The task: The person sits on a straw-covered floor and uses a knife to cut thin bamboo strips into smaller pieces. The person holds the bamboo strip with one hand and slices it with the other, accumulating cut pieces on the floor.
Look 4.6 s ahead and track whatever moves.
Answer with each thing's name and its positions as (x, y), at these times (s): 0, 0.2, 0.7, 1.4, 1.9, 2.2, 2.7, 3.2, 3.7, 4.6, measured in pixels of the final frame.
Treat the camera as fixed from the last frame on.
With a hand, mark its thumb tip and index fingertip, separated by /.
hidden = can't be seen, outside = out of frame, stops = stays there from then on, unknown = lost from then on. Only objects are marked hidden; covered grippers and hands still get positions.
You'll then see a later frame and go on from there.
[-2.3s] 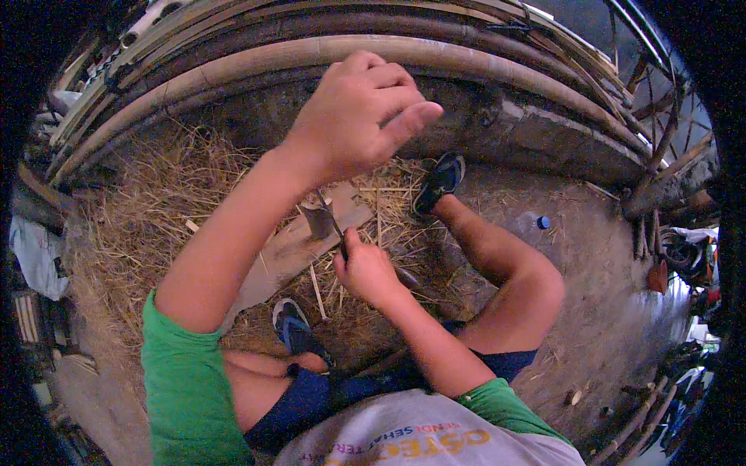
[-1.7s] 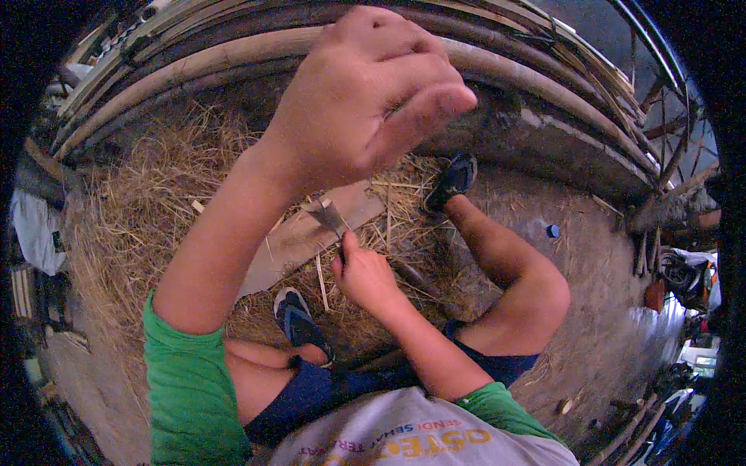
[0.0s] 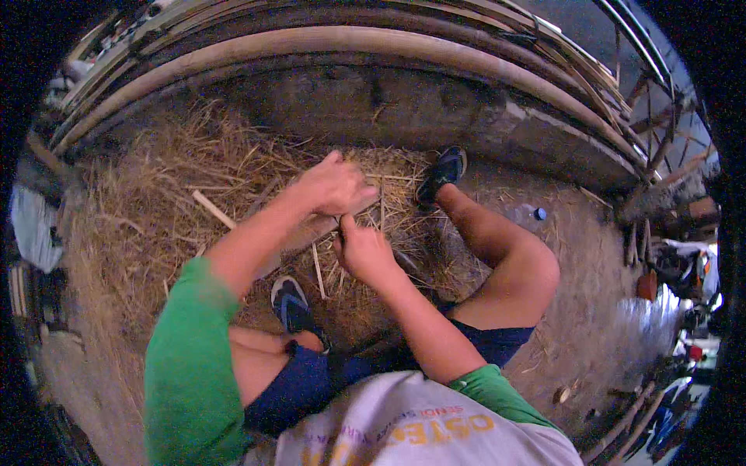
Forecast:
large knife with wooden handle: (339, 221) (345, 212) (375, 196) (352, 225) (347, 218) (364, 197) (373, 199) (370, 205) (377, 201) (360, 226)
short bamboo piece: (336, 194) (336, 194) (336, 194) (333, 204) (332, 211) (338, 198) (346, 195) (341, 202) (345, 199) (344, 220)
left hand: (369, 186)/(360, 184) (363, 164)/(358, 159) (336, 159)/(346, 156) (384, 194)/(364, 192) (370, 185)/(361, 181) (328, 166)/(338, 158) (346, 161)/(354, 155) (371, 162)/(377, 155) (345, 166)/(349, 163) (321, 196)/(331, 197)
right hand: (338, 246)/(348, 232) (346, 236)/(354, 222) (382, 223)/(389, 207) (350, 242)/(355, 224) (352, 238)/(353, 223) (372, 224)/(378, 212) (380, 225)/(389, 214) (374, 229)/(381, 215) (384, 226)/(389, 209) (380, 244)/(376, 232)

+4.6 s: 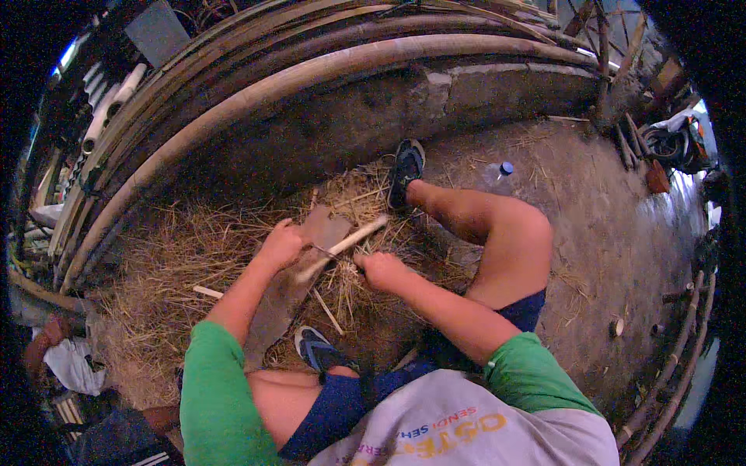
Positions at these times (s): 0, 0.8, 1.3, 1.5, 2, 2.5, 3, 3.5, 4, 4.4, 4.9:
large knife with wooden handle: (339, 257) (385, 212) (385, 195) (365, 186) (319, 204) (366, 203) (348, 250) (317, 205) (317, 214) (317, 216) (339, 228)
short bamboo piece: (326, 256) (358, 291) (346, 279) (327, 252) (324, 247) (340, 226) (332, 253) (312, 249) (314, 266) (313, 265) (298, 256)
left hand: (296, 245)/(306, 241) (336, 323)/(328, 307) (326, 312)/(320, 295) (314, 292)/(305, 270) (317, 294)/(316, 261) (314, 282)/(307, 242) (334, 275)/(327, 240) (311, 268)/(309, 233) (306, 257)/(303, 243) (300, 250)/(300, 236) (304, 257)/(300, 248)
right hand: (364, 266)/(357, 257) (389, 230)/(397, 219) (387, 216)/(397, 202) (363, 219)/(367, 186) (328, 267)/(324, 233) (372, 195)/(358, 201) (353, 218)/(333, 243) (332, 270)/(323, 234) (328, 261)/(327, 252) (325, 257)/(322, 238) (351, 260)/(355, 236)

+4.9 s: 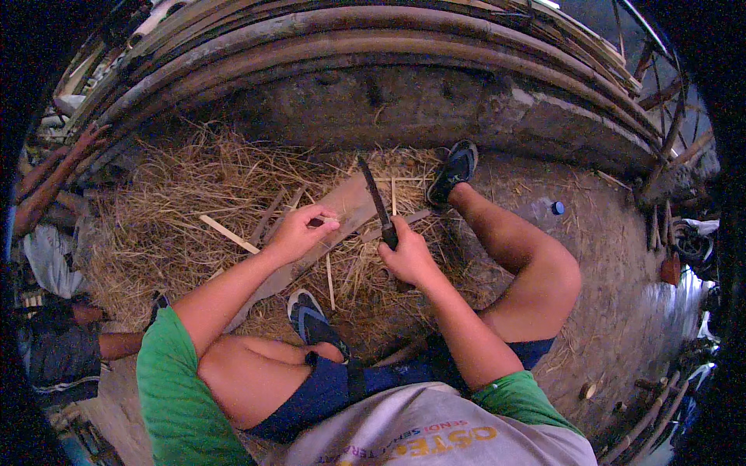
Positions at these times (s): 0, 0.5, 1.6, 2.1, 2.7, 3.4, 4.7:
large knife with wooden handle: (379, 207) (368, 218) (352, 210) (343, 215) (344, 216) stops
left hand: (334, 226)/(331, 215) (328, 221)/(329, 213) (326, 210)/(327, 203) (327, 207)/(329, 203) (329, 208)/(329, 203) (327, 209)/(326, 205) (356, 126)/(335, 129)
right hand: (381, 245)/(392, 221) (375, 254)/(383, 229) (361, 246)/(369, 224) (354, 247)/(360, 226) (354, 248)/(361, 229) stops

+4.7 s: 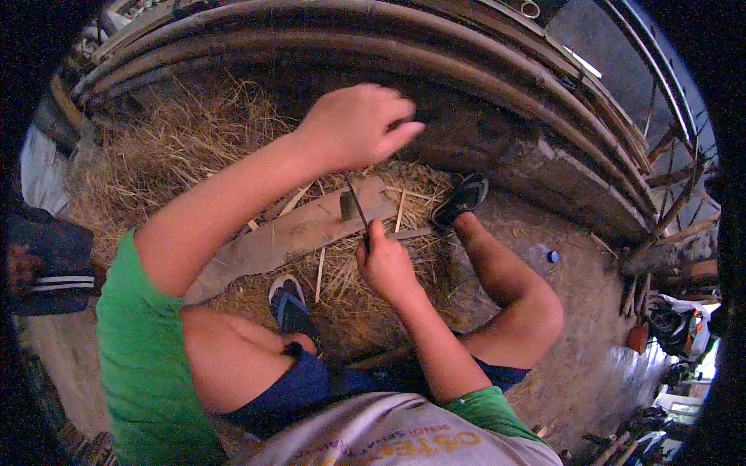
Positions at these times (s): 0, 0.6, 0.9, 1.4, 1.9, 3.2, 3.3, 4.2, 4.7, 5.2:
large knife with wooden handle: (361, 218) (362, 221) (363, 219) (370, 212) (385, 210) (380, 230) (376, 232) (389, 220) (392, 214) (380, 223)
left hand: (411, 133)/(387, 129) (437, 158)/(424, 152) (421, 185)/(404, 179) (366, 164)/(377, 157) (362, 153)/(364, 150) (437, 190)/(421, 183) (416, 203)/(391, 204) (466, 150)/(463, 142) (342, 166)/(358, 163) (421, 166)/(427, 158)
right hand: (362, 246)/(375, 234) (363, 251)/(375, 232) (365, 246)/(374, 231) (373, 243)/(384, 231) (389, 237)/(398, 222) (372, 249)/(383, 236) (371, 247)/(381, 234) (391, 247)/(400, 235) (395, 244)/(403, 227) (384, 249)/(392, 235)

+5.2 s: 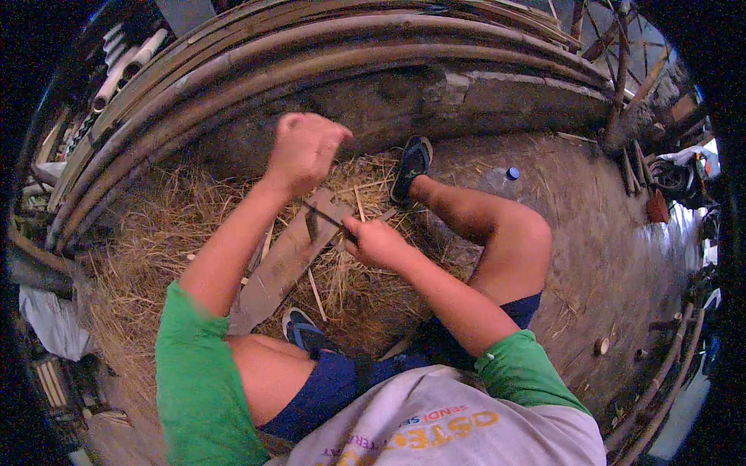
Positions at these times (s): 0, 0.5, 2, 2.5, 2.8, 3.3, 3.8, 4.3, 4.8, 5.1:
large knife with wooden handle: (335, 221) (338, 211) (335, 226) (395, 230) (396, 229) (339, 205) (353, 204) (349, 205) (350, 199) (337, 194)
short bamboo piece: (312, 221) (312, 221) (312, 221) (312, 221) (373, 217) (304, 229) (282, 220) (280, 223) (286, 219) (287, 217)
left hand: (334, 157)/(338, 147) (282, 198)/(295, 187) (286, 209)/(286, 202) (327, 242)/(324, 234) (311, 236)/(307, 231) (318, 206)/(321, 203) (310, 215)/(310, 196) (310, 223)/(308, 205) (259, 208)/(264, 206) (264, 208)/(271, 211)
right hand: (348, 242)/(350, 227) (358, 236)/(358, 220) (354, 248)/(354, 234) (400, 246)/(408, 233) (406, 245)/(409, 234) (348, 251)/(344, 235) (345, 236)/(345, 225) (343, 235)/(346, 225) (342, 222)/(342, 222) (332, 217)/(326, 221)

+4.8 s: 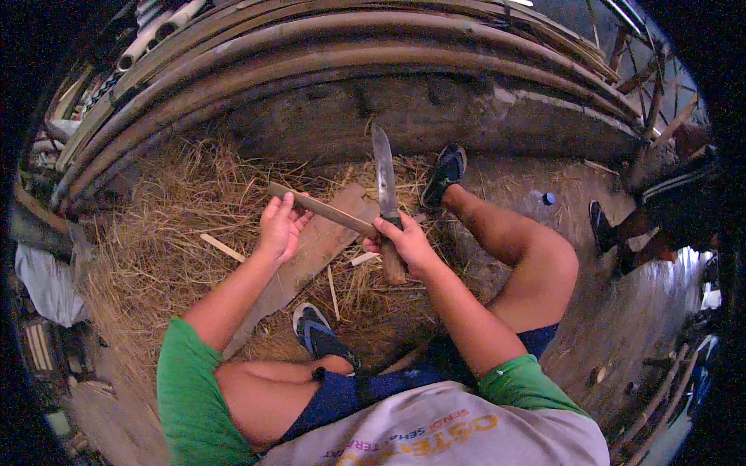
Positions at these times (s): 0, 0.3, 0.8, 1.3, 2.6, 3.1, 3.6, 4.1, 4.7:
large knife with wooden handle: (387, 198) (380, 191) (378, 193) (400, 192) (348, 232) (348, 234) (349, 231) (347, 233) (353, 241)
short bamboo piece: (325, 211) (326, 210) (326, 212) (329, 206) (330, 227) (330, 226) (330, 227) (334, 228) (338, 231)
left hand: (287, 194)/(292, 193) (292, 195)/(299, 199) (292, 195)/(298, 200) (303, 194)/(306, 190) (326, 219)/(327, 216) (329, 219)/(327, 217) (330, 216)/(329, 215) (341, 142)/(339, 137) (334, 207)/(324, 203)
right hand: (376, 221)/(374, 221) (373, 216)/(364, 218) (362, 232)/(366, 222) (384, 220)/(400, 205) (353, 259)/(360, 239) (352, 260)/(359, 239) (354, 258)/(363, 241) (352, 259)/(362, 243) (356, 264)/(361, 243)

